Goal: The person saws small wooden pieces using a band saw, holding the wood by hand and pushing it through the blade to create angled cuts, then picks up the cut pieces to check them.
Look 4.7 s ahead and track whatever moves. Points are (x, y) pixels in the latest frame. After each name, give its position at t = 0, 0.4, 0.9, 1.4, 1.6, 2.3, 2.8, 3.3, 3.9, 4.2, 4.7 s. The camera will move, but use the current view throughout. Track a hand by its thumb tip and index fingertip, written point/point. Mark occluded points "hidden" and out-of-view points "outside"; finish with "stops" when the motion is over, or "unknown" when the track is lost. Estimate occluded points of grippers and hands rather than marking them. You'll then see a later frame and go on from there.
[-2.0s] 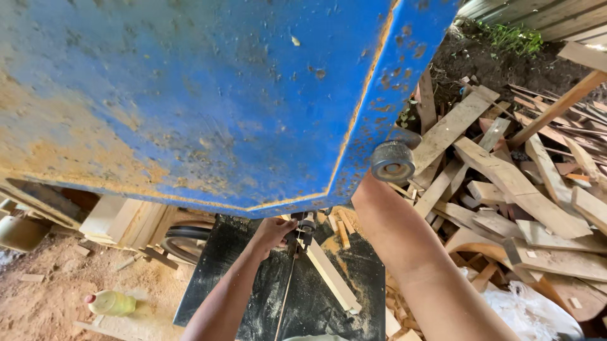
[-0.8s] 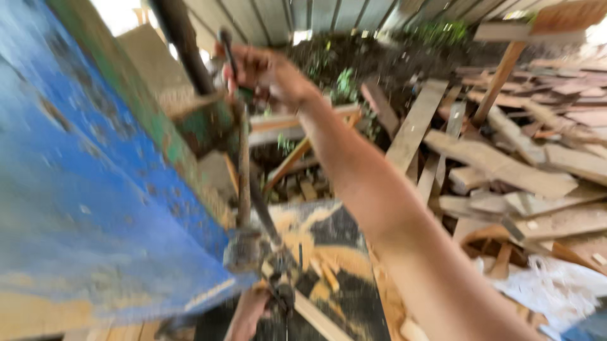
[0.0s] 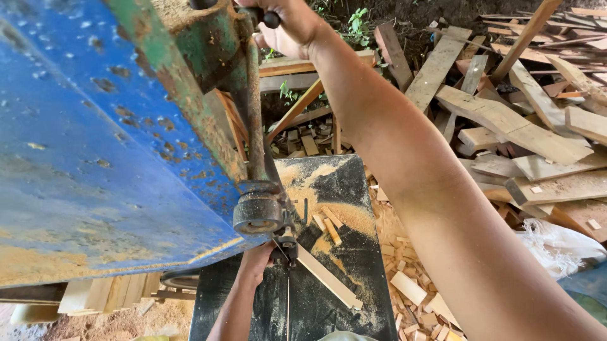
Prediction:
long pale wooden stick: (322, 275) (322, 275) (322, 275) (322, 275) (322, 275) (300, 261) (304, 275) outside outside outside outside
locking lever with black ball knob: (262, 17) (258, 14) (247, 2) outside outside hidden hidden hidden hidden hidden hidden
metal band saw blade guide: (285, 249) (287, 250) (288, 247) (290, 247) (292, 252) (284, 232) stops
left hand: (278, 239)/(279, 243) (277, 238)/(277, 241) (280, 236)/(281, 247) (279, 236)/(282, 240) (277, 237)/(280, 241) (253, 245)/(258, 243) (188, 308)/(198, 296) outside outside outside outside
right hand: (244, 2)/(245, 14) outside/(231, 15) (258, 8)/(216, 19) outside/(219, 4) outside (330, 302)/(343, 269) (338, 331)/(354, 312) outside outside outside outside

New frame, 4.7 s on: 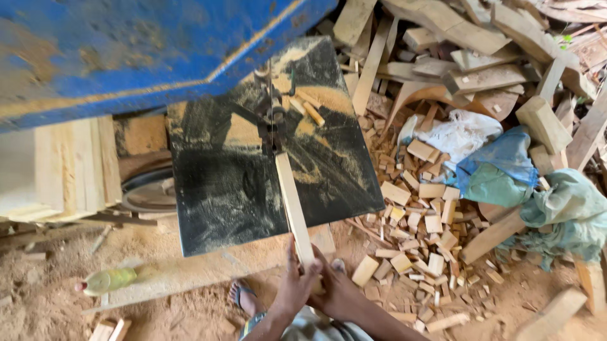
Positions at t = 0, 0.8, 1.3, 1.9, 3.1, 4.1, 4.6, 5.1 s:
long pale wooden stick: (295, 210) (285, 204) (284, 200) (283, 198) stops
left hand: (318, 261)/(290, 234) (310, 282)/(280, 241) (303, 279)/(279, 233) (303, 276)/(280, 230) (304, 273)/(281, 227) (309, 271)/(283, 228) stops
right hand: (297, 297)/(310, 242) (277, 209)/(298, 173) (279, 203)/(296, 166) (280, 200)/(296, 164) (281, 198)/(295, 161) stops

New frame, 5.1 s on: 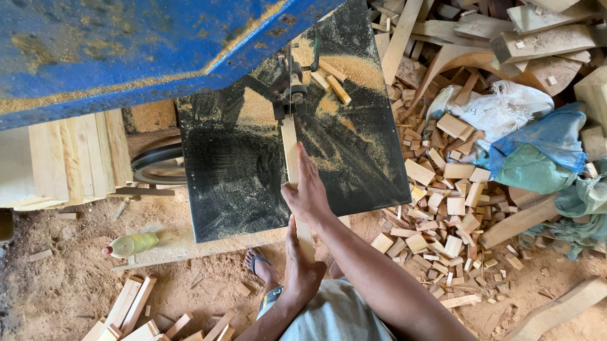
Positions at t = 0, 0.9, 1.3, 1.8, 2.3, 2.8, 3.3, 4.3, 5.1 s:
long pale wooden stick: (292, 178) (291, 178) (292, 179) (298, 191) (297, 187) (297, 185) stops
left hand: (318, 264)/(291, 218) (316, 263)/(290, 218) (316, 266)/(291, 219) (315, 281)/(291, 234) (316, 270)/(292, 224) (316, 268)/(293, 222) (316, 267)/(294, 220) stops
right hand: (292, 186)/(305, 145) (290, 186)/(302, 144) (292, 189)/(304, 147) (293, 202)/(311, 159) (294, 194)/(310, 153) (294, 193)/(311, 151) stops

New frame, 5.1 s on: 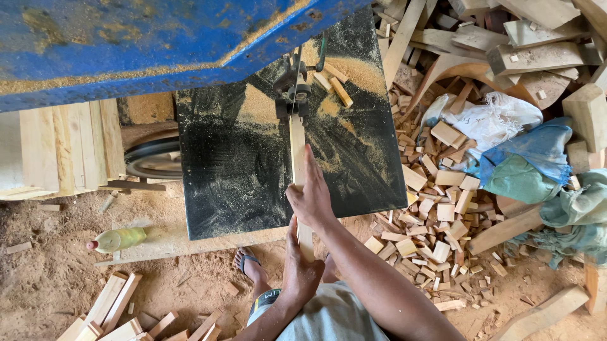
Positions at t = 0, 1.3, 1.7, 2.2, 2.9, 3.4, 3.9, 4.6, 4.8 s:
long pale wooden stick: (299, 180) (298, 177) (298, 178) (298, 177) (302, 249) (286, 285) (232, 247) (204, 146) (204, 135)
left hand: (315, 265)/(294, 215) (315, 260)/(294, 213) (317, 259)/(294, 212) (317, 262)/(294, 214) (295, 283)/(271, 262) (290, 283)/(256, 262) (247, 256)/(242, 221) (246, 152)/(239, 134) (244, 141)/(239, 123)
right hand: (296, 186)/(313, 147) (295, 184)/(312, 144) (295, 185)/(312, 144) (295, 185)/(312, 144) (308, 287)/(307, 244) (281, 330)/(283, 288) (327, 229)/(336, 198) (351, 186)/(356, 170) (351, 188)/(356, 172)

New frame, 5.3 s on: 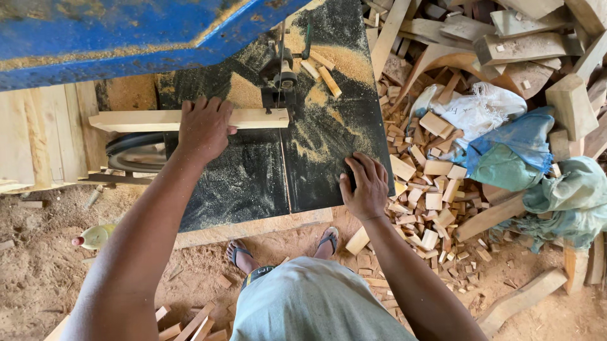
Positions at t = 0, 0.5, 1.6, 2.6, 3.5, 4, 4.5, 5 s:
long pale wooden stick: (190, 120) (191, 119) (190, 119) (192, 124) (238, 188) (372, 183) (353, 145) (352, 125)
left hand: (235, 128)/(226, 112) (234, 126)/(226, 111) (234, 126)/(227, 108) (236, 130)/(229, 111) (261, 188)/(255, 170) (328, 223)/(332, 206) (274, 149)/(267, 139) (271, 124)/(269, 117)
right hand: (345, 174)/(350, 159) (346, 172)/(350, 157) (345, 171)/(350, 156) (347, 171)/(352, 155) (343, 173)/(348, 159) (328, 175)/(329, 145) (316, 148)/(305, 130) (314, 126)/(305, 111)

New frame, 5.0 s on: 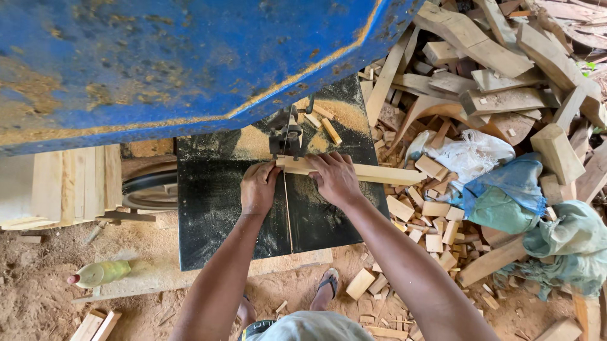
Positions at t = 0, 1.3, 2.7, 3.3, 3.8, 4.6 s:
long pale wooden stick: (351, 171) (351, 167) (353, 166) (351, 166) (350, 182) (397, 328)
left hand: (277, 167)/(274, 162) (277, 165)/(274, 161) (279, 164)/(275, 159) (277, 163)/(274, 158) (275, 184)/(272, 182) (319, 283)/(306, 281)
right hand: (316, 171)/(308, 157) (315, 169)/(309, 153) (315, 167)/(310, 151) (314, 166)/(307, 150) (320, 184)/(307, 171) (360, 339)/(360, 323)

